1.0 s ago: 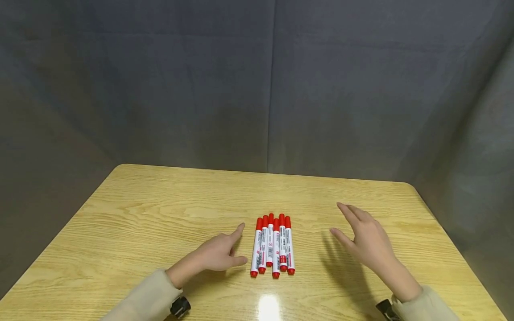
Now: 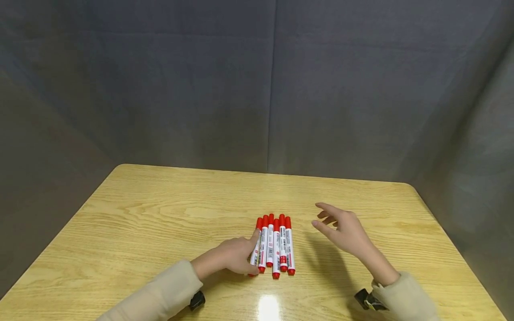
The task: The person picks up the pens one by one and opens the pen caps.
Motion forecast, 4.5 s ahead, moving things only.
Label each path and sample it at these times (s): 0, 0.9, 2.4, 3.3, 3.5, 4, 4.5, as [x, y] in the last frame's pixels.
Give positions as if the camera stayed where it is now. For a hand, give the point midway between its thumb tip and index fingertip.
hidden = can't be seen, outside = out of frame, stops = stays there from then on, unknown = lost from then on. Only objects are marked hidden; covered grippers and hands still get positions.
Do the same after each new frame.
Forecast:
white marker with red end: [256, 250] [254, 238] [265, 235] [272, 228] [271, 228] [269, 235] [252, 250]
red marker cap: [259, 223] [262, 214] [287, 207] [299, 206] [298, 207] [292, 206] [357, 188]
left hand: [260, 244] [259, 230] [274, 225] [276, 223] [275, 225] [275, 225] [257, 242]
right hand: [312, 210] [295, 218] [282, 204] [293, 202] [292, 203] [286, 208] [345, 187]

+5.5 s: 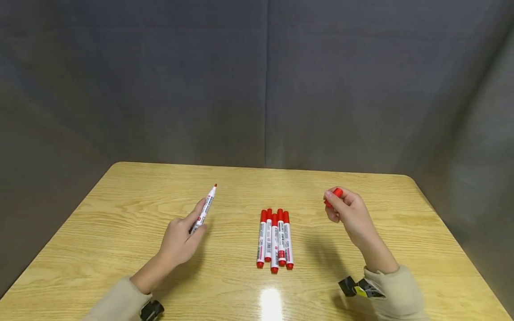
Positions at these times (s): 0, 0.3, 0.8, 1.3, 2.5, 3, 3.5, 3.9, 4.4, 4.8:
white marker with red end: [202, 214] [195, 212] [196, 224] stops
red marker cap: [334, 196] [337, 196] [335, 196] [336, 197] [337, 208] [342, 213] [347, 215] [347, 218] stops
left hand: [209, 208] [202, 206] [203, 214] [203, 217] [230, 213] [234, 215] [249, 224] [261, 230] [265, 237] [260, 237]
right hand: [323, 197] [325, 196] [326, 199] [327, 200] [329, 213] [335, 217] [338, 218] [339, 221] [344, 213] [341, 212]

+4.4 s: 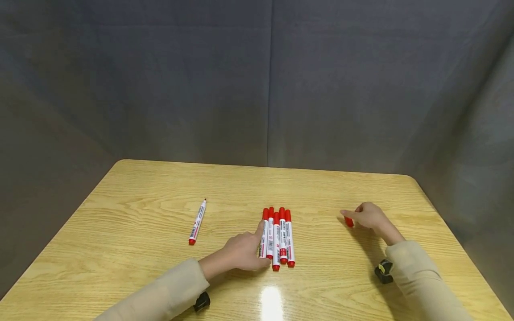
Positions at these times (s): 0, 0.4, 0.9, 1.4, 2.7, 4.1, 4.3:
white marker with red end: [264, 239] [262, 238] [260, 236] [270, 229] [278, 230] [280, 252] [277, 244]
red marker cap: [266, 214] [265, 214] [266, 213] [279, 202] [293, 193] hidden [346, 184]
left hand: [267, 236] [262, 235] [263, 229] [270, 225] [281, 224] [282, 248] [278, 243]
right hand: [346, 213] [343, 211] [337, 209] [327, 206] [287, 189] unknown

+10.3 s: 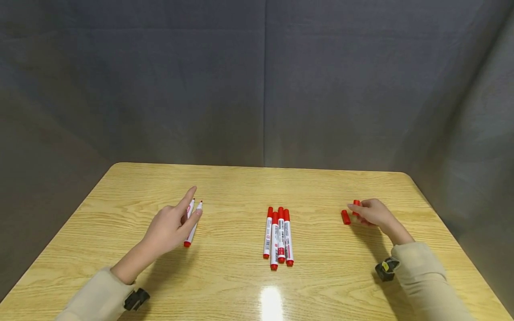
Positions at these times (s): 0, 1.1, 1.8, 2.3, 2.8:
left hand: [204, 197] [213, 200] [232, 209] [240, 214] [253, 217]
right hand: [348, 208] [350, 212] [352, 202] [341, 197] [330, 196]

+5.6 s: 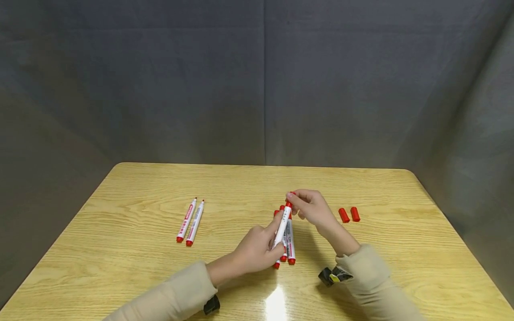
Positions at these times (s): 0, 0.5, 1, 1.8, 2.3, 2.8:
red marker cap: [290, 199] [291, 200] [294, 199] [294, 188] [300, 190] hidden
right hand: [287, 198] [288, 196] [291, 193] [293, 188] [296, 195] unknown

